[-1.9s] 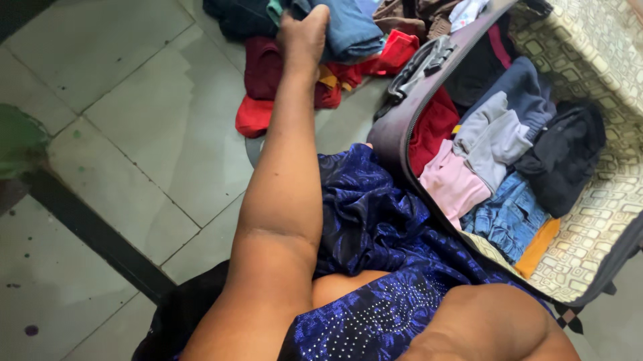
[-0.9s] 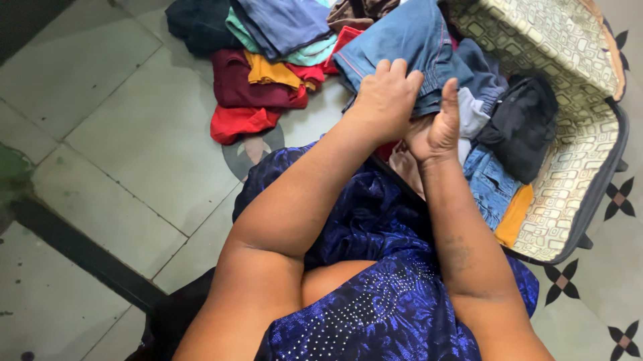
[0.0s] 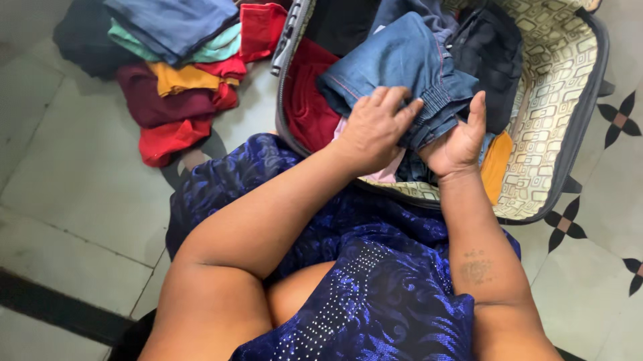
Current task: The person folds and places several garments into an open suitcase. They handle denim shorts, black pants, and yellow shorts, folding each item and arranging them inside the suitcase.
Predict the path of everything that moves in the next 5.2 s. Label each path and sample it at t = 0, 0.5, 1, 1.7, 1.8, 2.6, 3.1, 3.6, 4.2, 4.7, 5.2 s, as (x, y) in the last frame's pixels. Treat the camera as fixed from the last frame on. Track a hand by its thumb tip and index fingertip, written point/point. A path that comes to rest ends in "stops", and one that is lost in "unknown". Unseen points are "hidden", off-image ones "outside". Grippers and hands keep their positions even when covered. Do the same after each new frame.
blue denim jeans: (400, 75) (404, 69) (383, 71) (403, 94) (404, 96) (405, 96) (401, 95) (401, 95) (395, 93) (403, 87) (404, 89)
left hand: (398, 144)/(419, 103) (412, 128)/(412, 85) outside (323, 68)/(317, 15) (320, 70)/(312, 17) (325, 73)/(313, 54) (332, 66)/(330, 36) (330, 62)/(333, 37) (330, 51)/(326, 35) stops
right hand: (486, 94)/(427, 80) (496, 102)/(424, 85) (422, 116)/(419, 97) (486, 122)/(495, 100) (486, 122)/(501, 100) (423, 134)/(458, 108) (438, 128)/(439, 108) (489, 128)/(482, 90) (443, 120)/(448, 85) (333, 98)/(359, 53) (539, 82)/(535, 53)

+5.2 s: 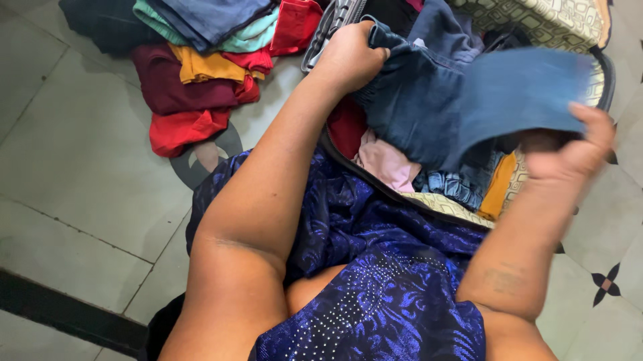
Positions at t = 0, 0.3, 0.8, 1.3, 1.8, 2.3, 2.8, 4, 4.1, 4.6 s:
blue denim jeans: (447, 100) (475, 114) (419, 86) (441, 93) (431, 93) (432, 101) (476, 112) (428, 94) (428, 92) (416, 101)
left hand: (387, 51)/(379, 39) (389, 48)/(378, 41) (395, 15)/(385, 54) (393, 49)/(370, 36) (387, 51)/(369, 37) (389, 52)/(369, 30) (417, 64)/(406, 55) (422, 80)/(387, 67) (418, 86)/(383, 62) (403, 84)/(381, 62)
right hand: (578, 111)/(574, 84) (640, 131)/(638, 115) (416, 88)/(433, 43) (378, 101)/(400, 61) (426, 122)/(464, 86) (480, 131)/(499, 123) (530, 145)/(534, 122) (392, 136)/(414, 101) (397, 136)/(414, 103) (394, 101)/(422, 64)

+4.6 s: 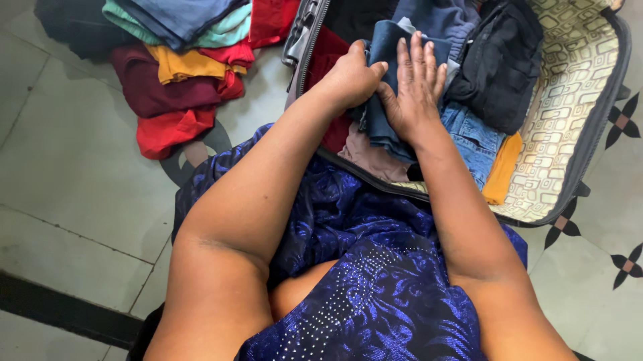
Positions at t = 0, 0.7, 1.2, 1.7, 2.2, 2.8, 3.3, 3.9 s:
blue denim jeans: (400, 82) (462, 81) (465, 100) (443, 105) (429, 105) (427, 106) (427, 106) (423, 98)
left hand: (384, 66)/(361, 44) (445, 91)/(446, 64) (455, 138)/(461, 83) (442, 122)/(461, 92) (422, 134)/(437, 108) (429, 123)/(427, 101) (421, 103)/(415, 96) (428, 116)/(401, 111)
right hand: (375, 85)/(404, 42) (471, 127)/(457, 78) (492, 120)/(468, 100) (472, 118)/(453, 111) (467, 119)/(468, 104) (430, 144)/(446, 134) (418, 143)/(435, 119) (420, 139)/(427, 133)

